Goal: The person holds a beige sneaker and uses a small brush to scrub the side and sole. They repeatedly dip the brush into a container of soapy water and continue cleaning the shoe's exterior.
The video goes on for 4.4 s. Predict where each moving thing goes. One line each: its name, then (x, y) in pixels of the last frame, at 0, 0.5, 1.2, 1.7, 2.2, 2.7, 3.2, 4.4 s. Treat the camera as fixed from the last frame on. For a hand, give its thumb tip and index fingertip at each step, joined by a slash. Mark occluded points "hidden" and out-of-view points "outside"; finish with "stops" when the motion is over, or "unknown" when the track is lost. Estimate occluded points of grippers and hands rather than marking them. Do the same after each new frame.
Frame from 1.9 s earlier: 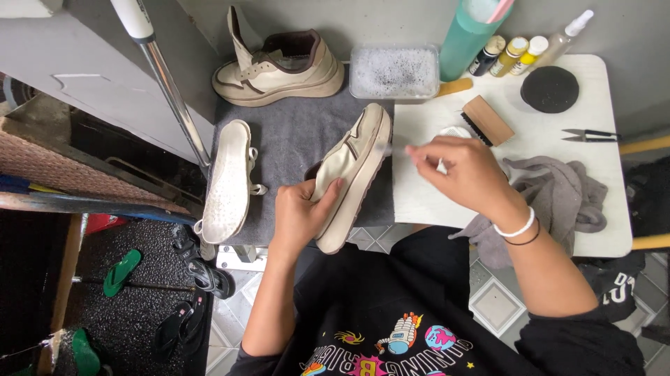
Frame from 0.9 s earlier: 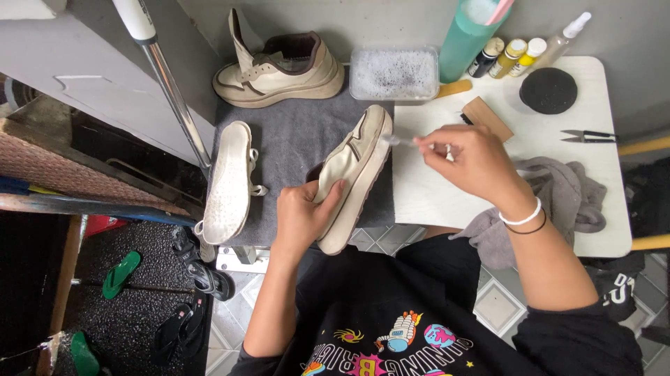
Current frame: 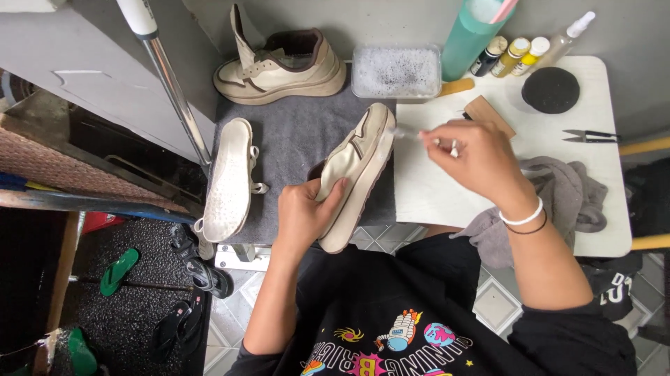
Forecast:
small clear toothbrush: (419, 136) (416, 146) (413, 151) (414, 151) (414, 157) (406, 173) (401, 175) (408, 178)
right hand: (430, 144)/(423, 143) (427, 154)/(420, 153) (427, 158)/(420, 159) (419, 160)/(416, 164) (421, 165)/(424, 173) (409, 177)/(413, 184) (405, 180)/(405, 187) (415, 183)/(414, 195)

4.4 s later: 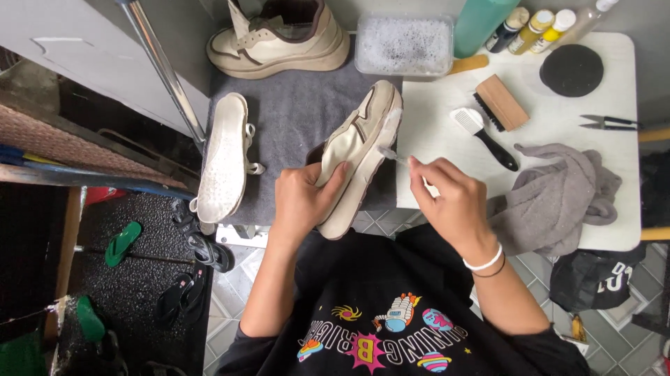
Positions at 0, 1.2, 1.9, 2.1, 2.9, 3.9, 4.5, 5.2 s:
small clear toothbrush: (408, 163) (399, 178) (397, 176) (397, 168) (385, 184) (403, 155) (386, 184) (418, 107)
right hand: (416, 169)/(414, 182) (405, 186)/(402, 193) (402, 184)/(398, 192) (403, 176)/(398, 180) (394, 188)/(388, 190) (408, 161)/(401, 165) (391, 194)/(387, 197) (428, 114)/(424, 120)

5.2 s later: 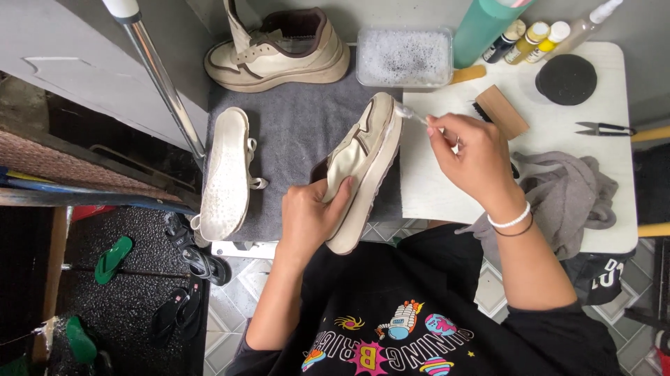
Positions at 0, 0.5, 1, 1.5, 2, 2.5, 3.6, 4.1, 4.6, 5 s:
small clear toothbrush: (425, 121) (422, 144) (427, 148) (425, 145) (420, 151) (418, 138) (411, 137) (408, 124) (403, 126) (406, 150)
left hand: (347, 182)/(324, 215) (351, 183)/(330, 215) (360, 185)/(341, 218) (357, 184)/(340, 218) (358, 184)/(340, 219) (361, 183)/(343, 220) (362, 182)/(344, 220) (366, 184)/(351, 220) (358, 182)/(344, 222) (357, 182)/(341, 223)
right hand: (435, 127)/(431, 134) (428, 156)/(424, 158) (434, 161)/(427, 160) (432, 162)/(428, 161) (429, 171)/(423, 174) (425, 156)/(420, 156) (417, 154)/(412, 160) (414, 137)/(408, 148) (409, 140)/(404, 148) (412, 170)/(405, 177)

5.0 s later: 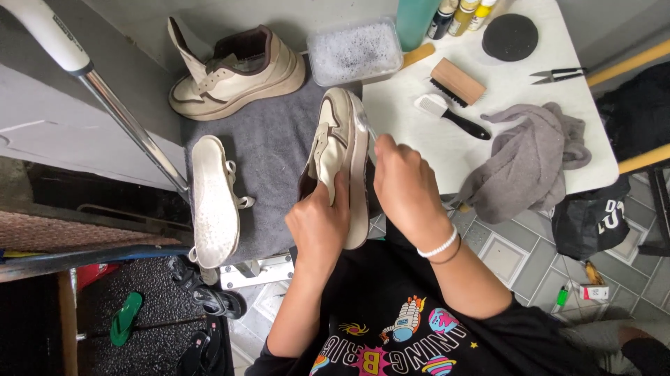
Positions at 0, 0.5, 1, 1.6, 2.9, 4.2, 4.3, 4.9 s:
beige sneaker with brown trim: (340, 163) (339, 162) (338, 162) (338, 161) (335, 162) (323, 165) stops
small clear toothbrush: (374, 135) (374, 136) (371, 132) (367, 132) (376, 138) (358, 104) (360, 109) (363, 175)
left hand: (336, 177)/(330, 219) (337, 176)/(332, 216) (334, 176)/(329, 217) (333, 177)/(329, 217) (330, 179)/(324, 219) (312, 180)/(307, 216) stops
right hand: (384, 152)/(380, 161) (383, 156)/(381, 159) (381, 153)/(378, 158) (376, 150)/(374, 155) (386, 159)/(384, 155) (372, 109)/(367, 112) (377, 115)/(372, 120) (373, 178)/(370, 185)

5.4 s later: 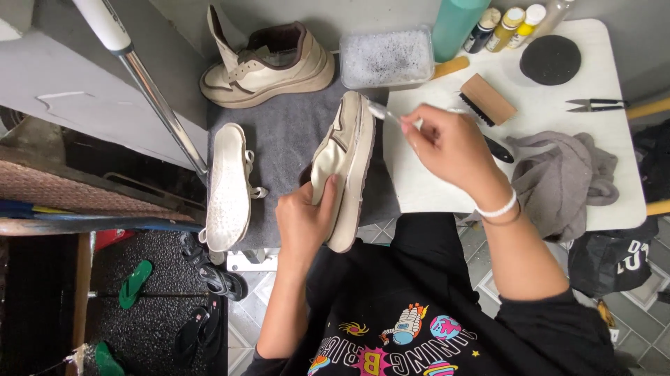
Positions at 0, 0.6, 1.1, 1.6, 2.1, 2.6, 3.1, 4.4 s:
small clear toothbrush: (398, 120) (403, 137) (413, 93) (408, 115) (397, 107) (388, 97) (385, 111) (385, 111)
right hand: (411, 131)/(403, 127) (410, 151)/(401, 143) (419, 102)/(416, 93) (414, 129)/(411, 124) (405, 122)/(399, 123) (397, 105)/(393, 110) (407, 128)/(406, 120) (512, 203)/(496, 183)

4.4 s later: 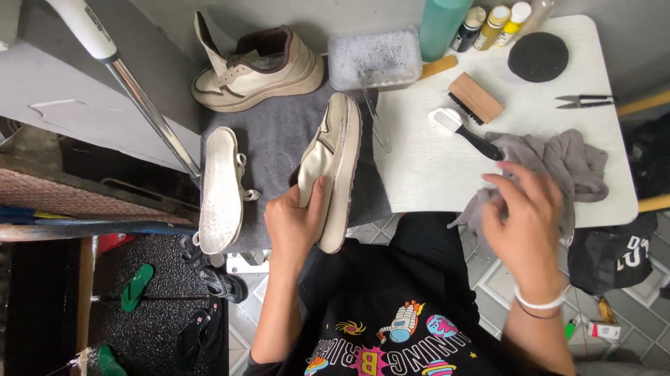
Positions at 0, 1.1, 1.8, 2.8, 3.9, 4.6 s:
small clear toothbrush: (374, 113) (370, 104) (397, 61) (380, 121) (369, 195) (369, 189)
left hand: (322, 182)/(296, 219) (319, 181)/(311, 217) (320, 181)/(298, 217) (313, 181)/(307, 218) (316, 181)/(306, 219) (315, 194)/(301, 221)
right hand: (500, 200)/(484, 181) (381, 122)/(385, 104) (441, 75)/(419, 75) (406, 127)/(389, 124) (389, 203)/(376, 207) (389, 192)/(375, 200)

